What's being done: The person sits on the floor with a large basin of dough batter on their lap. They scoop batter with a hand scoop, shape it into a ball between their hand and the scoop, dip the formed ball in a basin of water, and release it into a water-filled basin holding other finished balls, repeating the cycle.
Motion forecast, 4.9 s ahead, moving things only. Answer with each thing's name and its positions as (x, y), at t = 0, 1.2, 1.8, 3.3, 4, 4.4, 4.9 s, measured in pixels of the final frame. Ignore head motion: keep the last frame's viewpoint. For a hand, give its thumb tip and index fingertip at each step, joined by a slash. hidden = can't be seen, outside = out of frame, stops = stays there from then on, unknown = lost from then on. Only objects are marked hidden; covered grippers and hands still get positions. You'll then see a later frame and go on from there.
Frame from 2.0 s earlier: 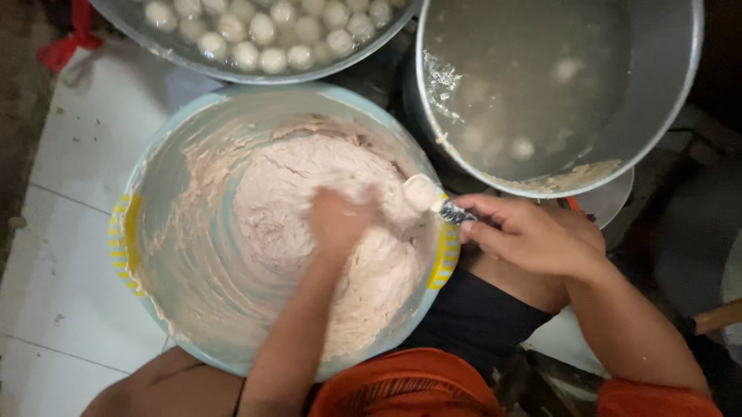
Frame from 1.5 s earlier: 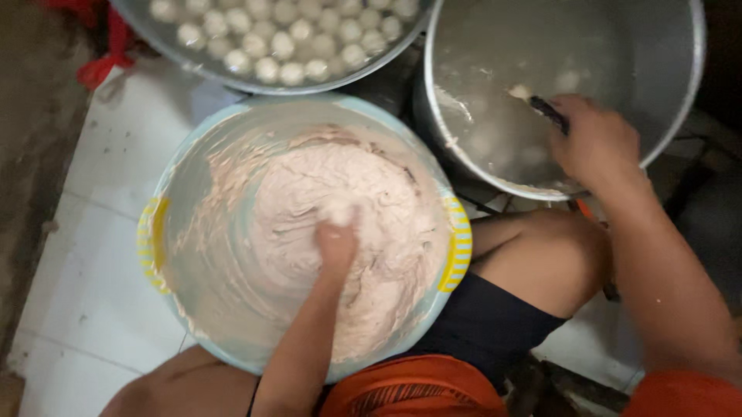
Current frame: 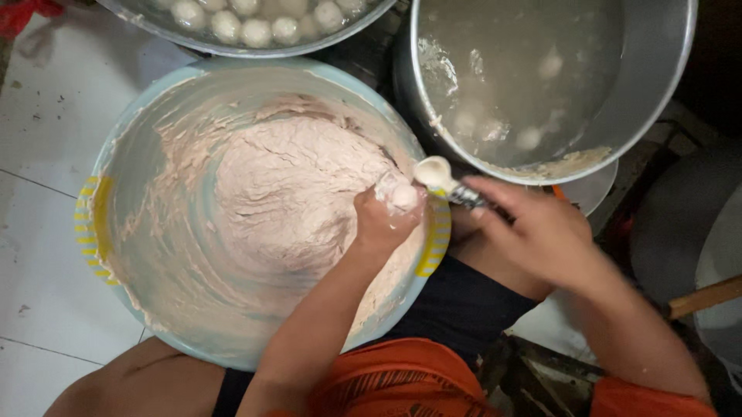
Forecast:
small scoop with black handle: (458, 191) (457, 192) (432, 197) (532, 90) (521, 127) (444, 208) (445, 197)
mass of pale pink batter: (304, 197) (313, 196) (298, 191) (314, 209) (311, 189) (311, 188) (317, 191)
pale batter ball: hidden hidden hidden hidden hidden (406, 196) (422, 173)
left hand: (421, 187)/(412, 188) (370, 180)/(368, 153) (412, 190)/(399, 178) (242, 176)/(230, 189) (402, 197)/(403, 185) (415, 200)/(410, 183) (380, 172)/(339, 167)
right hand: (482, 214)/(475, 178) (486, 197)/(471, 163) (456, 216)/(435, 193) (544, 125)/(546, 84) (521, 160)/(529, 137) (465, 236)/(456, 196) (467, 221)/(445, 193)

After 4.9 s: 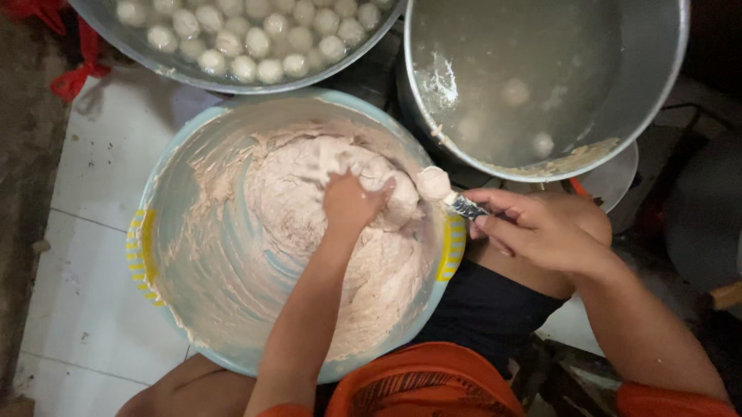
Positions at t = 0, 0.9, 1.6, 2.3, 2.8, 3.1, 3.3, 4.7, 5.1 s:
small scoop with black handle: (457, 203) (446, 204) (449, 198) (452, 200) (436, 206) (498, 111) (511, 100) (556, 80) (467, 201)
mass of pale pink batter: (336, 208) (322, 204) (341, 209) (322, 204) (319, 202) (331, 210) (329, 209) (333, 207) (321, 207)
pale batter ball: hidden (397, 202) (424, 179) hidden hidden hidden hidden hidden hidden
pale batter ball: hidden hidden hidden hidden (409, 188) (474, 89) hidden hidden hidden
left hand: (394, 185)/(356, 184) (417, 201)/(399, 187) (330, 173)/(290, 177) (407, 199)/(401, 193) (412, 204)/(396, 195) (401, 198)/(383, 199) (408, 187)/(402, 192) (408, 239)/(412, 215) (436, 195)/(421, 197)
right hand: (481, 224)/(457, 199) (465, 228)/(453, 195) (470, 222)/(448, 196) (471, 219)/(458, 197) (459, 225)/(436, 200) (511, 139)/(505, 109) (522, 122)/(524, 88) (564, 107)/(574, 80) (483, 225)/(467, 198)

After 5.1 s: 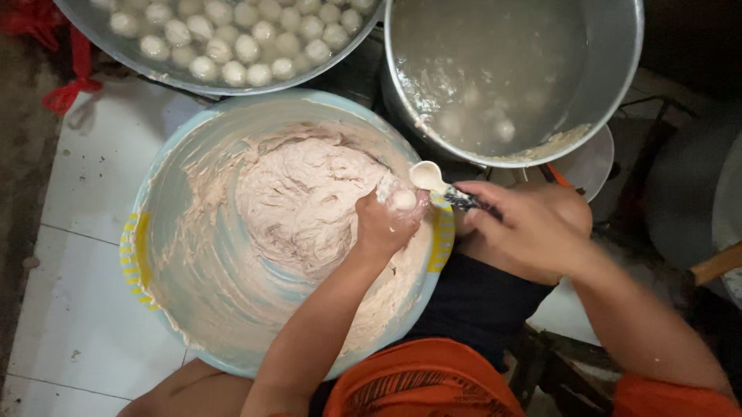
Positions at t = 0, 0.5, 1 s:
small scoop with black handle: (453, 195) (493, 161) (449, 198)
pale batter ball: (403, 200) (466, 135) hidden
left hand: (424, 192)/(410, 195) (403, 192)/(381, 191) (420, 199)/(405, 196)
right hand: (469, 216)/(453, 191) (507, 190)/(493, 155) (470, 217)/(455, 185)

